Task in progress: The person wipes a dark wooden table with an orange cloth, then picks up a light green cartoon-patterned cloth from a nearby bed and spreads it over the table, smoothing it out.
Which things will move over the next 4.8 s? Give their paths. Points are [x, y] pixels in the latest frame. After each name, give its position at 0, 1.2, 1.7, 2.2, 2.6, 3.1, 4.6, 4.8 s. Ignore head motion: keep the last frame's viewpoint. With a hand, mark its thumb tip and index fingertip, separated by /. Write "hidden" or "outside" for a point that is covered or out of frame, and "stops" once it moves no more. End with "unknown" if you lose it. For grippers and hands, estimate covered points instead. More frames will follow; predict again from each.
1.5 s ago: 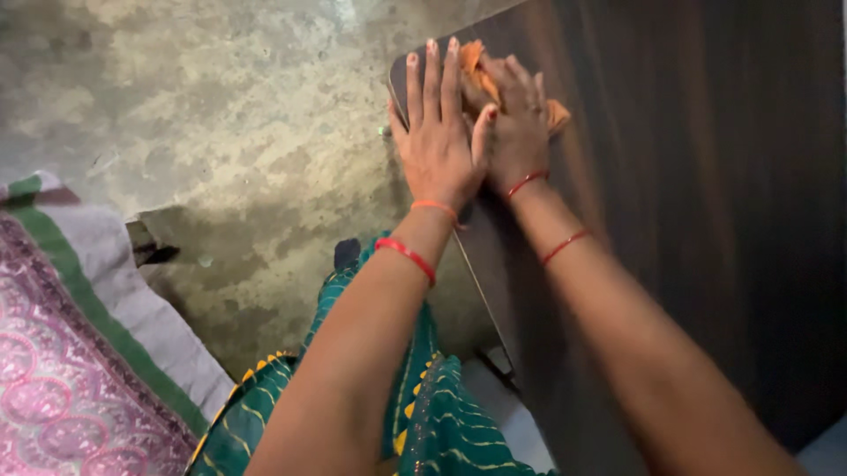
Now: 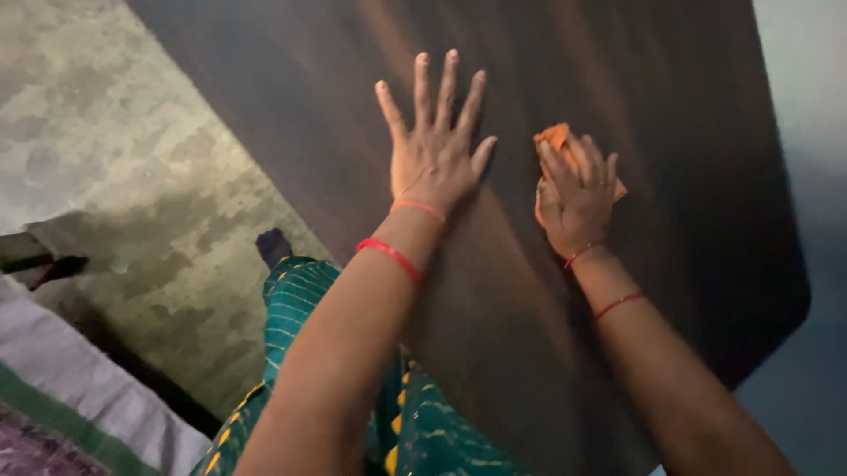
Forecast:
orange cloth: [572, 161] [737, 107] [641, 204] [526, 312] [512, 344] [630, 220] [680, 303] [635, 320]
left hand: [493, 140]/[478, 72] [493, 131]/[479, 64] [496, 171]/[474, 114] [473, 278]/[470, 220] [470, 276]/[468, 222] [523, 258]/[518, 203] [525, 261]/[518, 206] [513, 307]/[512, 250]
right hand: [544, 185]/[544, 149] [719, 99]/[740, 73] [612, 193]/[636, 164] [489, 311]/[512, 281] [485, 351]/[493, 317] [605, 227]/[621, 191] [676, 287]/[679, 286] [616, 305]/[636, 298]

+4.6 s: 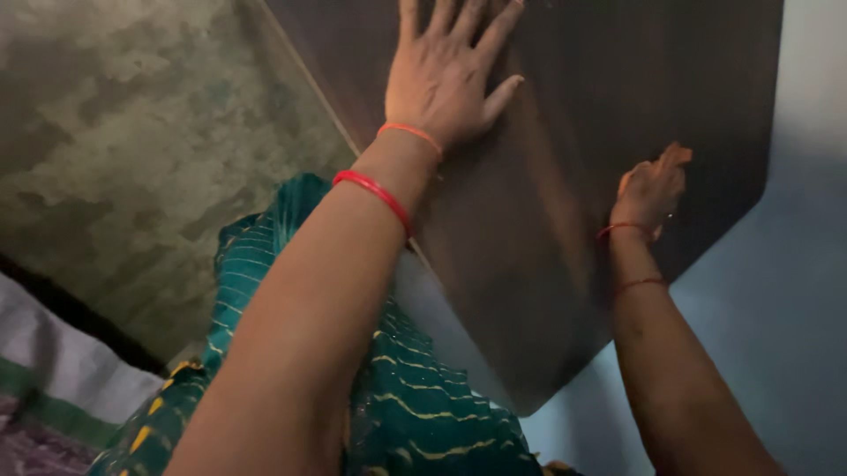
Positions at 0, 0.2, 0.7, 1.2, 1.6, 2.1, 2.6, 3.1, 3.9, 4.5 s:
orange cloth: [663, 176] [614, 197] [531, 291] [560, 265] [631, 269] [555, 334] [489, 271] [432, 150] outside outside
left hand: [516, 80]/outside [496, 144]/[500, 63] [449, 221]/[465, 155] [453, 232]/[461, 162] [434, 261]/[453, 193] [436, 259]/[454, 194] [391, 204]/[412, 153] [357, 172]/[370, 87] [254, 6]/outside outside
right hand: [662, 155]/[663, 158] [595, 180]/[616, 174] [513, 281]/[527, 265] [538, 253]/[561, 229] [623, 256]/[636, 247] [525, 314]/[566, 301] [436, 264]/[478, 210] [370, 148]/[370, 78] outside outside

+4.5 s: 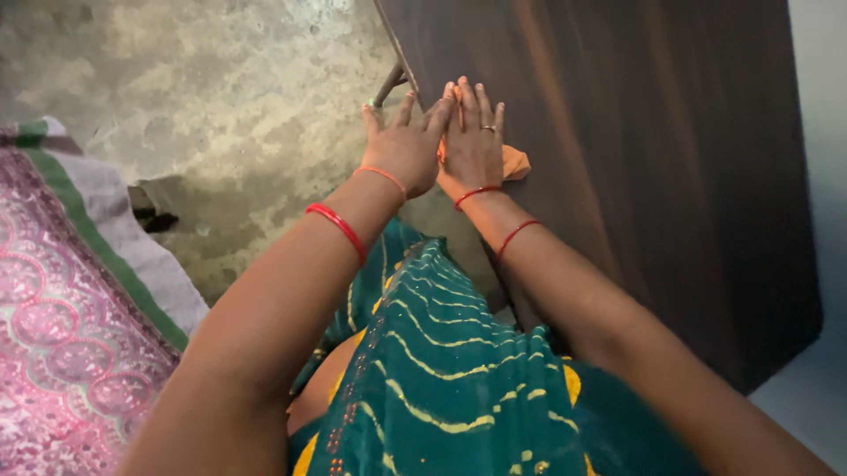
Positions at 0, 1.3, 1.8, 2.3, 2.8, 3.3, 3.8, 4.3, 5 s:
orange cloth: [486, 152] [470, 65] [506, 176] [517, 148] [553, 92] [623, 17] [717, 5] outside [670, 99]
left hand: [428, 152]/[448, 94] [424, 60]/outside [433, 85]/[446, 23] [444, 91]/[459, 17] [487, 45]/outside [487, 34]/outside [479, 35]/outside stops
right hand: [436, 137]/[454, 84] [415, 54]/outside [475, 138]/[518, 113] [488, 115]/[529, 89] [525, 65]/[561, 30] outside outside outside [639, 82]/[664, 55]

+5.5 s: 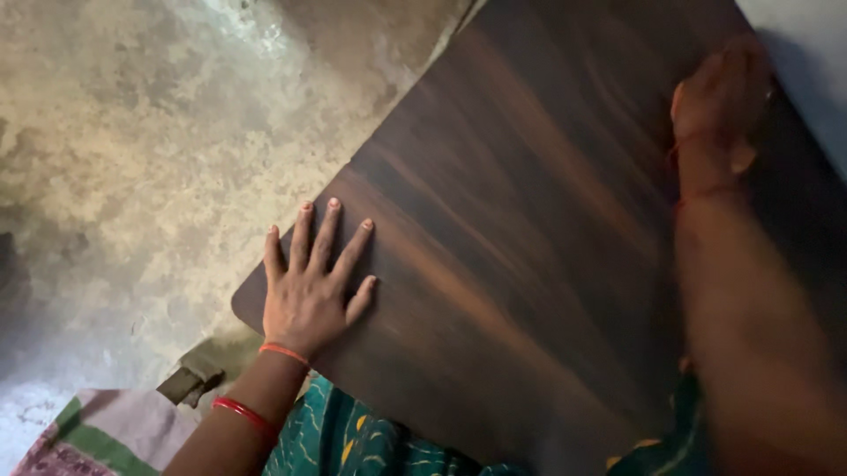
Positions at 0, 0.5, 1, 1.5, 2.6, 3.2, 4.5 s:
orange cloth: [725, 122] [640, 76] [408, 244] outside outside outside outside
left hand: [374, 278]/[367, 221] [376, 278]/[370, 219] [369, 277]/[324, 216] [238, 431]/[225, 385] outside outside outside
right hand: [771, 59]/[753, 44] [566, 43]/[598, 7] [372, 210]/[370, 161] [301, 420]/[270, 406] outside outside outside

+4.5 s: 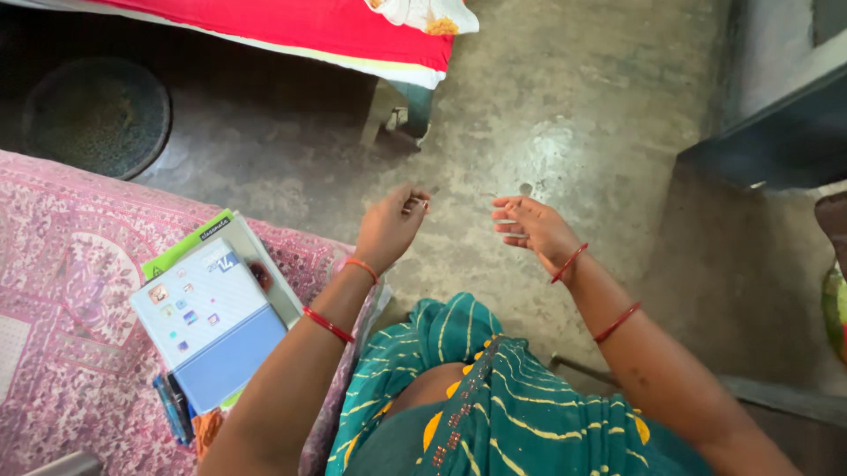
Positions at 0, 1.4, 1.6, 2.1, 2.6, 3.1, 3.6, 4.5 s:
light green cartoon-patterned cloth: hidden outside outside outside outside outside outside [711, 165]
left hand: [423, 208]/[424, 201] outside outside outside outside [269, 20]/outside outside outside
right hand: [508, 210]/[493, 210] outside outside outside outside outside outside outside

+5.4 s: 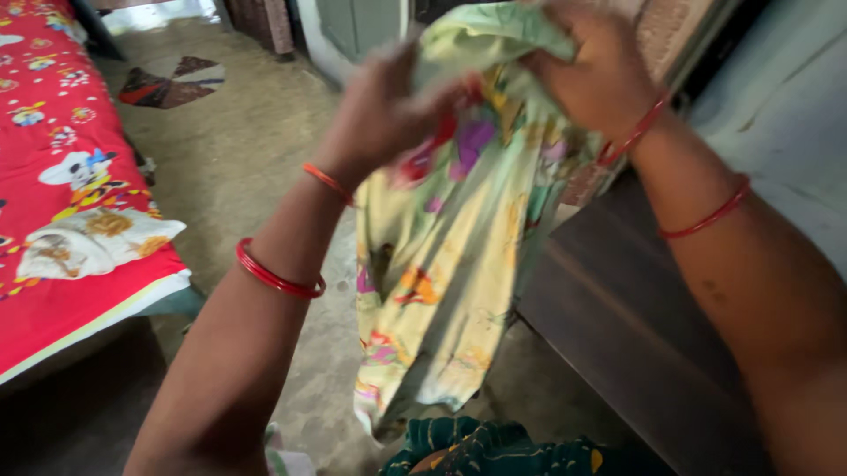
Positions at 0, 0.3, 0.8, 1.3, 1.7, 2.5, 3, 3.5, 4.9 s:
light green cartoon-patterned cloth: [457, 205] [624, 203] [707, 246] [652, 226] [649, 232] [771, 228] [727, 253] [682, 294] [747, 330]
left hand: [468, 91]/[453, 66] [582, 208]/[564, 182] [579, 163]/[584, 153] [487, 65]/[482, 64] [636, 120]/[640, 108] [648, 238]/[656, 215] [651, 169]/[655, 148] [585, 336]/[565, 309] [652, 398]/[648, 392]
right hand: [519, 64]/[508, 34] [687, 42]/[682, 9] unknown

